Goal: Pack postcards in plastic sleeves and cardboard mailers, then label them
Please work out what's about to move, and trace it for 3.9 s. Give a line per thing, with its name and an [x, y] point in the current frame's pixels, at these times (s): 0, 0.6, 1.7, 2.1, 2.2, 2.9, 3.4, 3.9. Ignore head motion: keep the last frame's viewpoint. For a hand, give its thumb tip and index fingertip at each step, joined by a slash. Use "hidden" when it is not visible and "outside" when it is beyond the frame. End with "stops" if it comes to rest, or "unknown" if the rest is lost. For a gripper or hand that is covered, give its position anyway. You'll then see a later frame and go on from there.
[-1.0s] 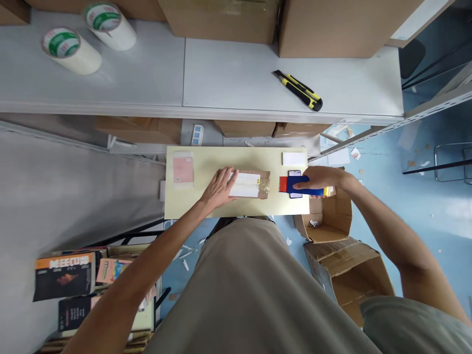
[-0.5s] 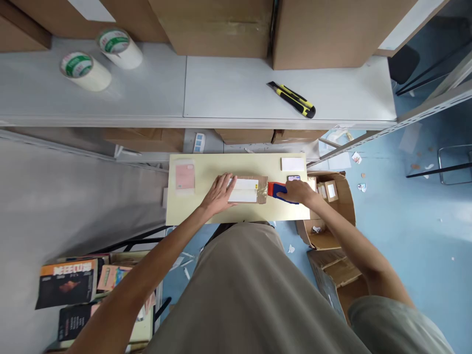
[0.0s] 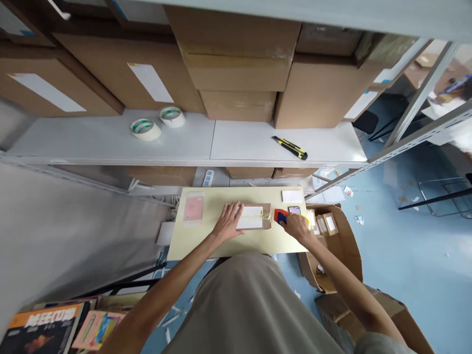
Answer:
orange and blue tape dispenser: [285, 217] [249, 144] [244, 142] stops
small cardboard mailer box: [252, 216] [240, 223] [249, 215] [249, 216] [247, 218] [237, 215] [235, 203] [236, 209]
left hand: [243, 232]/[243, 204] [257, 183]/[249, 151] [235, 218]/[233, 220] [229, 216]/[232, 224] [225, 217]/[230, 222] [218, 224]/[218, 221] [211, 211]/[213, 207] [219, 213]/[216, 213]
right hand: [282, 220]/[288, 220] [250, 151]/[259, 144] [262, 214]/[272, 212] [270, 214]/[268, 221] [269, 216]/[268, 219] [260, 219]/[260, 221] [262, 210]/[258, 210] [253, 210]/[260, 211]

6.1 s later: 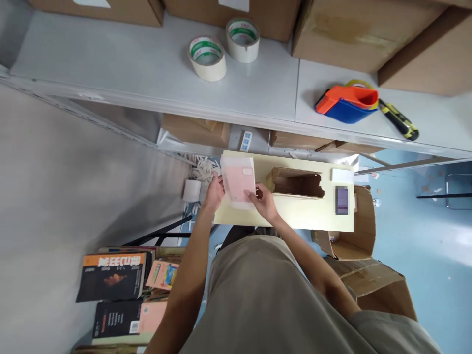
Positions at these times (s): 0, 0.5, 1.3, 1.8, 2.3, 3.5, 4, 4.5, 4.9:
pink postcard in plastic sleeve: [239, 181] [303, 166] [302, 185] [298, 185] [295, 185] hidden hidden hidden hidden
left hand: [217, 171]/[234, 174] [294, 174]/[288, 169] [288, 184]/[296, 181] [292, 188]/[297, 182] [271, 187]/[275, 180] [273, 185]/[272, 179] [276, 192]/[275, 186] [277, 187]/[272, 187] [276, 184]/[274, 179]
right hand: [246, 189]/[248, 191] [310, 182]/[304, 172] [317, 185]/[313, 173] [321, 186]/[316, 177] [324, 185]/[319, 181] [313, 190]/[309, 182] [318, 194]/[313, 191] [318, 193]/[312, 192] [322, 186]/[318, 189]

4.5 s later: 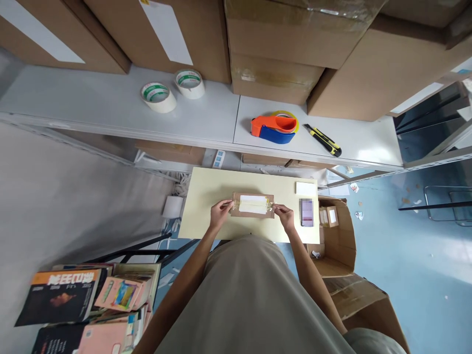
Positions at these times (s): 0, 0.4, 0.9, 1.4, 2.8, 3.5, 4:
orange and blue tape dispenser: [275, 127] [275, 127] [273, 128] [253, 181] hidden [226, 204] [229, 201]
small cardboard mailer box: [253, 205] [251, 205] [253, 206] [253, 206] [240, 201] [258, 200] [262, 199]
left hand: [234, 201]/[232, 202] [234, 199]/[232, 194] [257, 153]/[260, 142] [241, 204]/[240, 198] [201, 210]/[207, 212] [220, 196]/[224, 201] [232, 197]/[233, 201]
right hand: [274, 206]/[272, 206] [274, 200]/[274, 202] [274, 139]/[278, 122] [246, 193]/[256, 183] unknown

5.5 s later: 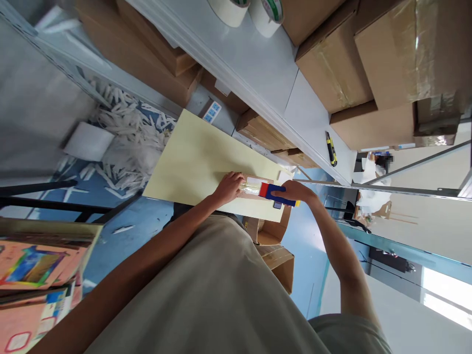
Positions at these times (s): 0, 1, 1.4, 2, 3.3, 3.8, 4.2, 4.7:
orange and blue tape dispenser: [279, 194] [268, 193] [267, 193] [296, 196] [294, 183] [322, 127] [313, 125] [313, 125]
small cardboard mailer box: [249, 188] [234, 186] [231, 186] [234, 186] [261, 189] [260, 188] [260, 188] [255, 186]
left hand: [239, 189]/[247, 185] [238, 191]/[235, 187] [239, 185]/[234, 184] [239, 184]/[233, 182] [288, 176]/[290, 168] [321, 160]/[338, 149] [257, 174]/[257, 162] [238, 190]/[238, 184]
right hand: [269, 194]/[284, 199] [266, 194]/[268, 191] [266, 194]/[266, 191] [291, 199]/[295, 198] [298, 188]/[298, 188] [322, 143]/[323, 133] [304, 159]/[311, 145] [267, 189]/[270, 186]

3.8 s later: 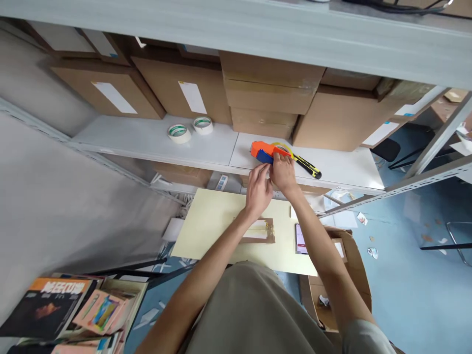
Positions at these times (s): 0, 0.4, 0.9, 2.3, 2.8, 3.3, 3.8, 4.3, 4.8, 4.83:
small cardboard mailer box: [257, 230] [257, 230] [254, 228] [248, 225] [249, 224] [253, 223] stops
left hand: [267, 180]/[272, 164] [236, 215]/[233, 204] [234, 236]/[235, 230] [232, 224]/[228, 227] [228, 224]/[229, 223] [228, 235]/[231, 228] [284, 223]/[286, 217] [292, 220]/[291, 216] [295, 214]/[293, 214] [296, 213]/[293, 214]
right hand: [273, 164]/[273, 156] [271, 185]/[273, 170] [265, 228]/[276, 225] [258, 227]/[267, 226] [261, 229]/[267, 227] [275, 245]/[274, 238] [307, 221]/[307, 220] [308, 217]/[308, 216] stops

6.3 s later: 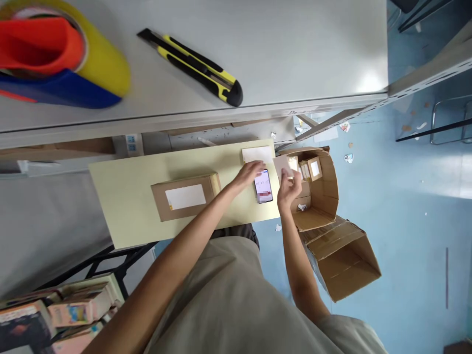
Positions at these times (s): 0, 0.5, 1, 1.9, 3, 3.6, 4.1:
white shipping label: [283, 167] [229, 185] [131, 236] outside outside outside outside
left hand: [260, 161]/[266, 164] [194, 212]/[208, 204] [95, 277]/[119, 265] outside outside outside outside
right hand: [284, 172]/[281, 173] [225, 205]/[222, 203] [149, 245]/[142, 242] outside outside outside outside

